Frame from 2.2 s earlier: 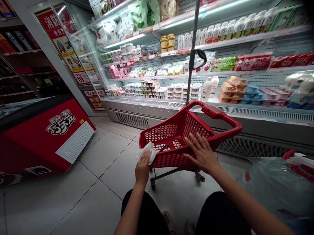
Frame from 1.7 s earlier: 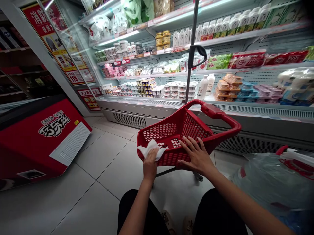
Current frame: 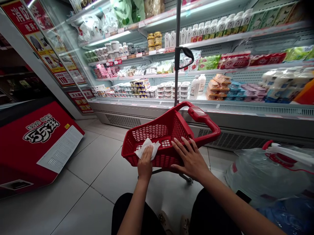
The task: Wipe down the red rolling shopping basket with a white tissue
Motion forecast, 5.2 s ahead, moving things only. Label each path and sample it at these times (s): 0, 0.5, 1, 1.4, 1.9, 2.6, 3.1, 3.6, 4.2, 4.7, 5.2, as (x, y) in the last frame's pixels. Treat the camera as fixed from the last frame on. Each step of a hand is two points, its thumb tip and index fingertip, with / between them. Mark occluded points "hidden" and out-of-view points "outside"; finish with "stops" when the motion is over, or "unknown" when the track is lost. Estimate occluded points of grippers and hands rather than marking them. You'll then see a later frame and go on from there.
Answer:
red rolling shopping basket: (165, 137) (160, 136) (165, 138) (168, 139) (170, 139) (174, 137) (174, 136) (172, 137) (169, 139) (162, 140) (161, 139)
white tissue: (148, 148) (161, 147) (153, 151) (137, 155) (142, 157) (153, 164) (147, 156) (152, 164) (156, 171) (139, 162) (151, 164)
left hand: (147, 159)/(153, 145) (160, 156)/(167, 145) (155, 160)/(161, 149) (135, 167)/(140, 153) (137, 166)/(144, 155) (150, 173)/(158, 162) (143, 165)/(151, 157) (148, 173)/(156, 165) (156, 186)/(165, 174) (136, 172)/(144, 161) (149, 173)/(157, 165)
right hand: (172, 163)/(172, 142) (170, 163)/(171, 141) (163, 164)/(164, 146) (168, 160)/(169, 142) (170, 160)/(167, 146) (166, 163)/(163, 150) (167, 156)/(165, 150) (168, 160)/(165, 151) (171, 164)/(164, 155) (173, 156)/(165, 146) (172, 163)/(170, 149)

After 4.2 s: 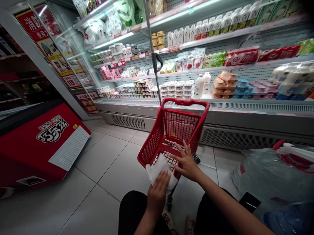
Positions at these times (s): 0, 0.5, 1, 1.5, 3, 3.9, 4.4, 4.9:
red rolling shopping basket: (173, 138) (166, 139) (164, 138) (164, 137) (169, 134) (170, 138) stops
white tissue: (160, 170) (143, 161) (155, 163) (162, 162) (173, 152) (149, 138) (167, 147) (147, 137)
left hand: (161, 185)/(170, 173) (141, 170)/(148, 160) (154, 171)/(161, 164) (159, 171)/(167, 164) (175, 164)/(182, 157) (146, 146)/(154, 138) (165, 157)/(174, 150) (149, 149)/(156, 139)
right hand: (176, 164)/(168, 154) (177, 155)/(169, 145) (177, 162)/(174, 149) (173, 162)/(170, 150) (184, 154)/(185, 142) (187, 154)/(189, 141) (186, 153)/(187, 140) (180, 156)/(182, 143)

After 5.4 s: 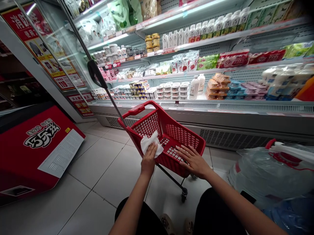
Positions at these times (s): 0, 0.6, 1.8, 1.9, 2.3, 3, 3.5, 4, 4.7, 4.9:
white tissue: (152, 144) (153, 149) (147, 155) (148, 157) (143, 163) (143, 172) (133, 163) (134, 162) (156, 155) (147, 157)
left hand: (152, 154)/(158, 144) (151, 158)/(160, 150) (147, 170)/(154, 155) (150, 172)/(157, 157) (140, 174)/(148, 165) (142, 186)/(151, 172) (134, 178)/(138, 161) (131, 176)/(138, 163) (154, 166)/(161, 154) (146, 169)/(153, 155)
right hand: (181, 162)/(176, 150) (177, 168)/(171, 152) (166, 165)/(164, 149) (163, 165)/(161, 150) (163, 172)/(158, 154) (156, 168)/(152, 152) (153, 159)/(153, 145) (169, 150)/(168, 137) (167, 157)/(165, 142) (170, 159)/(168, 141)

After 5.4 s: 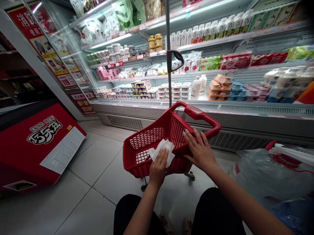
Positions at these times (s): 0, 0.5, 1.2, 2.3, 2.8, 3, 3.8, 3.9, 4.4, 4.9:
red rolling shopping basket: (166, 138) (163, 142) (164, 144) (170, 139) (171, 139) stops
white tissue: (162, 151) (178, 144) (132, 167) (146, 158) (147, 160) (136, 163) (159, 167) (157, 164) (160, 162) (148, 154)
left hand: (160, 163)/(168, 150) (181, 154)/(186, 145) (132, 182)/(136, 167) (149, 170)/(154, 155) (144, 172)/(153, 158) (132, 177)/(140, 163) (158, 178)/(166, 168) (156, 174)/(164, 165) (160, 175)/(167, 162) (143, 163)/(151, 153)
right hand: (181, 155)/(182, 134) (185, 155)/(183, 134) (180, 156)/(180, 136) (168, 161)/(164, 143) (171, 159)/(166, 142) (170, 159)/(166, 141) (167, 169)/(163, 149) (166, 162)/(163, 148) (168, 156)/(165, 144) (173, 156)/(166, 145)

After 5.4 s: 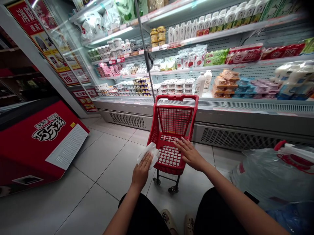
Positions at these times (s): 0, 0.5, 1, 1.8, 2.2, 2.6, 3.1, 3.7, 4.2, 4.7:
red rolling shopping basket: (171, 136) (169, 136) (166, 136) (165, 136) (167, 135) (169, 135) (171, 136) (171, 136) (169, 135) (165, 134)
white tissue: (149, 155) (163, 161) (164, 156) (159, 145) (163, 144) (166, 144) (151, 135) (139, 128) (150, 135) (166, 150)
left hand: (145, 166)/(153, 155) (160, 170)/(169, 163) (162, 167)/(170, 158) (158, 154)/(165, 145) (159, 152)/(168, 145) (167, 155)/(173, 146) (150, 144)/(157, 135) (137, 136)/(144, 127) (149, 145)/(156, 136) (165, 162)/(173, 154)
right hand: (185, 153)/(175, 142) (178, 161)/(177, 148) (179, 155)/(177, 143) (177, 154)/(180, 141) (175, 160)/(180, 144) (175, 156)/(179, 141) (176, 158)/(181, 142) (173, 155)/(176, 139) (172, 158)/(175, 142) (177, 158)/(176, 146)

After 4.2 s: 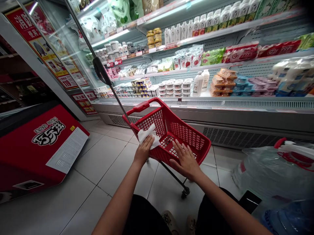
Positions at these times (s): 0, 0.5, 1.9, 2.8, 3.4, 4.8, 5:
red rolling shopping basket: (168, 136) (164, 135) (163, 135) (159, 137) (159, 135) (155, 135) (156, 135)
white tissue: (149, 136) (165, 152) (171, 158) (150, 154) (146, 155) (155, 157) (147, 158)
left hand: (149, 147)/(155, 138) (164, 164)/(172, 155) (172, 170)/(179, 161) (151, 167)/(158, 154) (144, 168)/(153, 154) (157, 170)/(164, 158) (145, 171)/(153, 158)
right hand: (171, 159)/(174, 143) (177, 160)/(176, 147) (178, 158)/(177, 146) (169, 166)/(168, 147) (174, 166)/(172, 150) (176, 171)/(164, 155) (178, 171)/(166, 156)

